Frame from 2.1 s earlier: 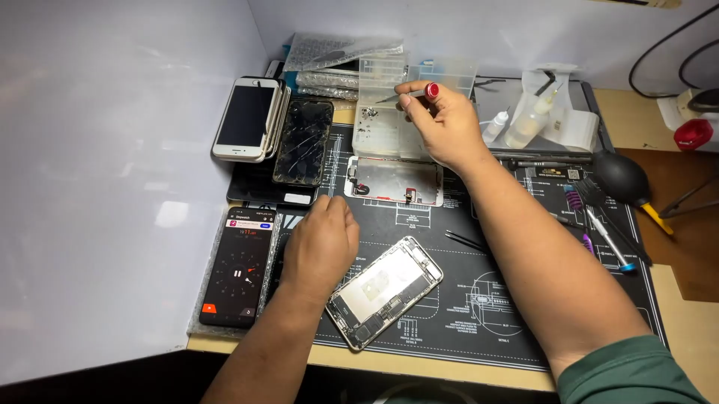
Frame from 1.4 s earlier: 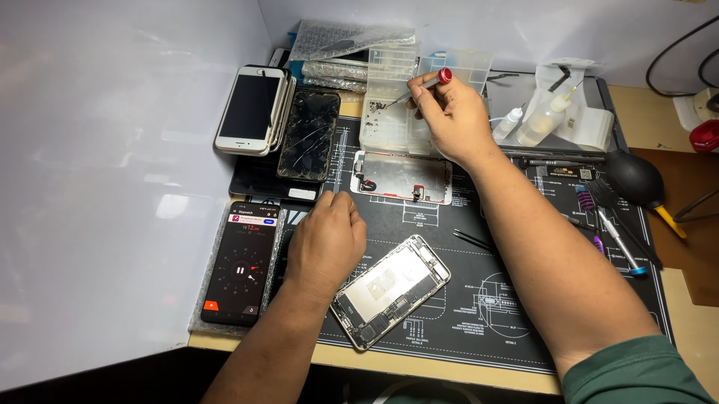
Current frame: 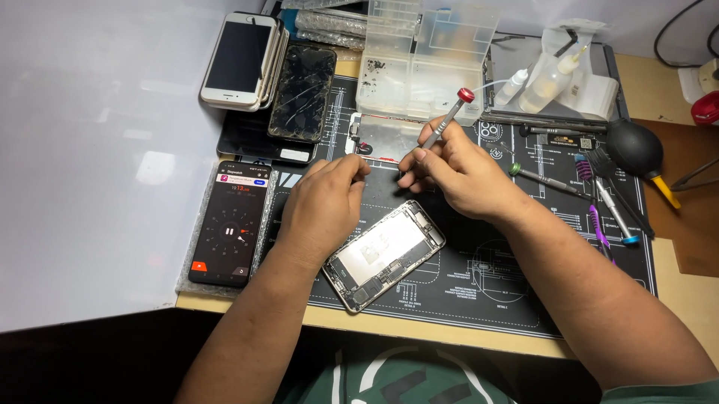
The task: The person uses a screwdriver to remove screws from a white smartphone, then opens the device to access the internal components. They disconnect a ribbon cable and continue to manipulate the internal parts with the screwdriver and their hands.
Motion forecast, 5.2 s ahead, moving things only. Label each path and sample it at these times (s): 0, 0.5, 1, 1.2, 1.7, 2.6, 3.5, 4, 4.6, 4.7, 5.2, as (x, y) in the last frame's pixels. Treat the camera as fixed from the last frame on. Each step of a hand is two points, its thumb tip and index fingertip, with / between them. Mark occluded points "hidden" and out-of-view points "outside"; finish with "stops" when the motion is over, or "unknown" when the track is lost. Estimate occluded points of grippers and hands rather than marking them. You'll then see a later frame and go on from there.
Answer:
red-capped precision screwdriver: (439, 128) (449, 130) (548, 103) (545, 105) (530, 172) (511, 206) stops
opened phone body with exposed logic board: (384, 255) (384, 255) (384, 255) (384, 255) (384, 255) (368, 261) (349, 260) (354, 274) (415, 264) (419, 266) (410, 264)
white phone screen assembly with metal backing: (393, 138) (393, 138) (393, 138) (393, 138) (393, 138) (393, 138) (399, 148) (404, 144) (486, 76) (508, 77) (447, 176)
left hand: (356, 186)/(365, 178) (362, 181)/(375, 169) (364, 76)/(398, 51) (359, 65)/(390, 52) (397, 210)/(373, 184) (362, 254)/(337, 191) (333, 280)/(297, 228) (352, 308)/(312, 228) (410, 300)/(377, 221) (406, 300)/(377, 220) (409, 295)/(365, 195)
right hand: (418, 152)/(417, 140) (424, 151)/(424, 141) (512, 126)/(515, 117) (512, 129)/(512, 120) (545, 193)/(551, 188) (461, 170)/(464, 135) (432, 185)/(444, 140) (440, 164)/(438, 128) (551, 91)/(557, 67) (578, 94)/(596, 72) (539, 188)/(521, 172)

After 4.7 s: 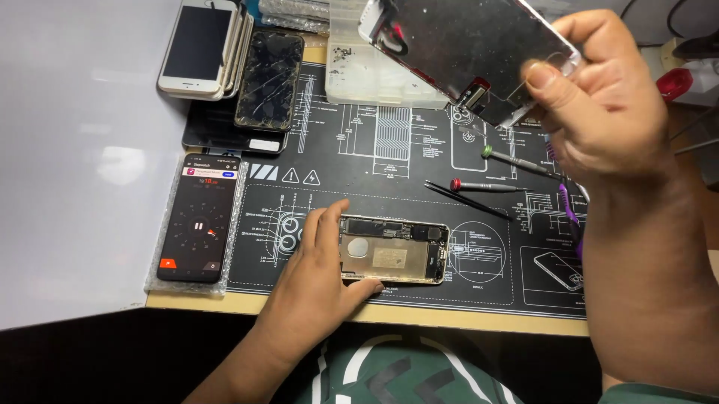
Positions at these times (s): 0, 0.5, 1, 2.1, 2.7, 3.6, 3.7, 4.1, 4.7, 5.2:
opened phone body with exposed logic board: (392, 250) (383, 248) (383, 248) (379, 257) stops
white phone screen assembly with metal backing: (469, 54) (414, 157) (337, 202) (306, 184) (323, 186) (357, 207) (356, 206) (355, 207) (371, 224) (371, 227)
left hand: (380, 284)/(349, 206) (382, 280)/(335, 181) (299, 237)/(299, 208) (315, 216)/(313, 220) (320, 214)/(322, 207) (335, 230)/(349, 206) (333, 231)/(349, 206) (334, 230)/(348, 208) (339, 236)/(355, 212) (336, 237)/(357, 214)
right hand: (535, 67)/(551, 45) (499, 163)/(480, 147) (396, 233)/(415, 153) (380, 218)/(371, 216) (376, 221)/(362, 213) (384, 214)/(380, 214) (380, 219)/(378, 217) (367, 229)/(373, 217) (382, 231)/(382, 210) (374, 224)/(369, 216)

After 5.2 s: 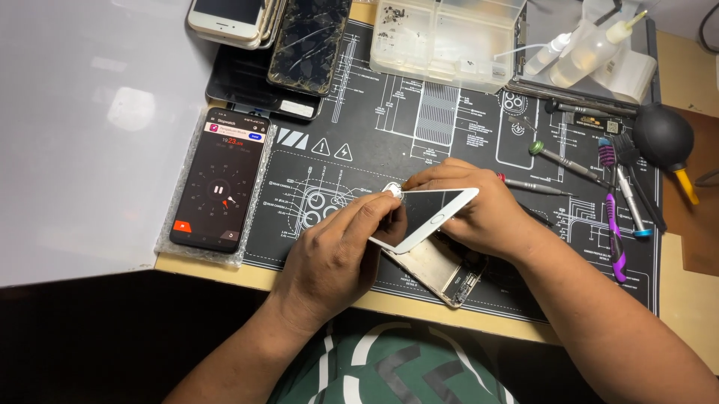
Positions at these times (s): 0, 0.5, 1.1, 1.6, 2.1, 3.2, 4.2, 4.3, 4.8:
left hand: (376, 220)/(405, 199) (367, 227)/(399, 196) (367, 221)/(396, 197) (370, 214)/(396, 194) (367, 223)/(397, 195) (364, 224)/(396, 193) (362, 222)/(394, 192) (364, 219)/(394, 191) (359, 223)/(394, 190)
right hand: (412, 210)/(407, 201) (421, 201)/(407, 193) (425, 208)/(423, 211) (428, 206)/(442, 229) (428, 199)/(427, 208) (418, 205)/(425, 215) (422, 211)/(428, 223) (423, 211)/(427, 216) (421, 214)/(417, 210)

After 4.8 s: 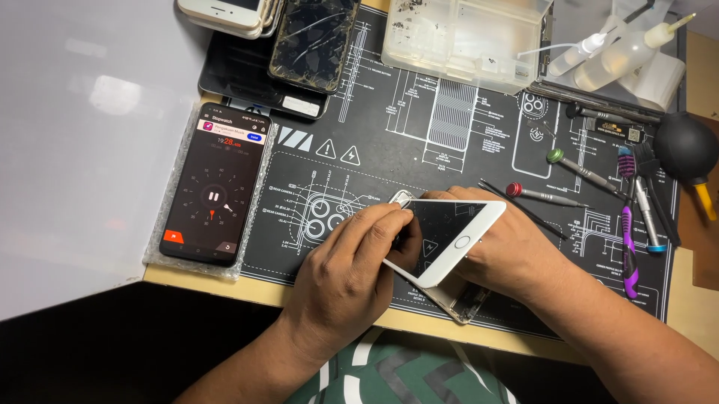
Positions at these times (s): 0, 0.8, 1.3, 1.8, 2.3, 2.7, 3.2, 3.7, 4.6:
opened phone body with exposed logic board: (455, 294) (455, 294) (455, 294) (455, 294) (455, 294) (455, 294) (455, 294) (443, 276) (454, 235)
white phone screen assembly with metal backing: (442, 237) (442, 235) (441, 236) (440, 238) (442, 239) (440, 234) (440, 233) (483, 231) (483, 175)
left hand: (365, 243)/(406, 212) (365, 245)/(406, 212) (365, 244)/(406, 213) (375, 237)/(405, 213) (369, 242)/(406, 212) (366, 241)/(406, 212) (372, 244)/(407, 213) (380, 234)/(420, 227) (430, 168)/(450, 157)
right hand: (429, 229)/(426, 226) (425, 235)/(419, 209) (434, 232)/(427, 231) (448, 226)/(436, 221) (431, 240)/(426, 211) (427, 248)/(421, 228) (419, 250)/(419, 212) (432, 318)/(458, 255) (515, 225)/(516, 207)

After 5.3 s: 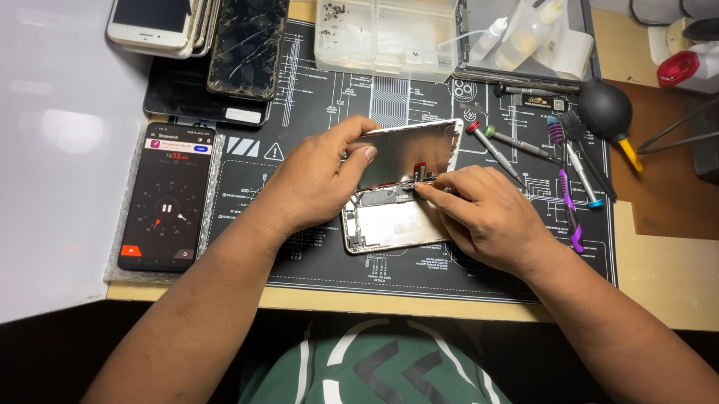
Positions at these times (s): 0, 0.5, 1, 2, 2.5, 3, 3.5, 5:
right hand: (441, 201)/(420, 188) (441, 202)/(423, 192) (435, 198)/(422, 193) (428, 204)/(419, 198) stops

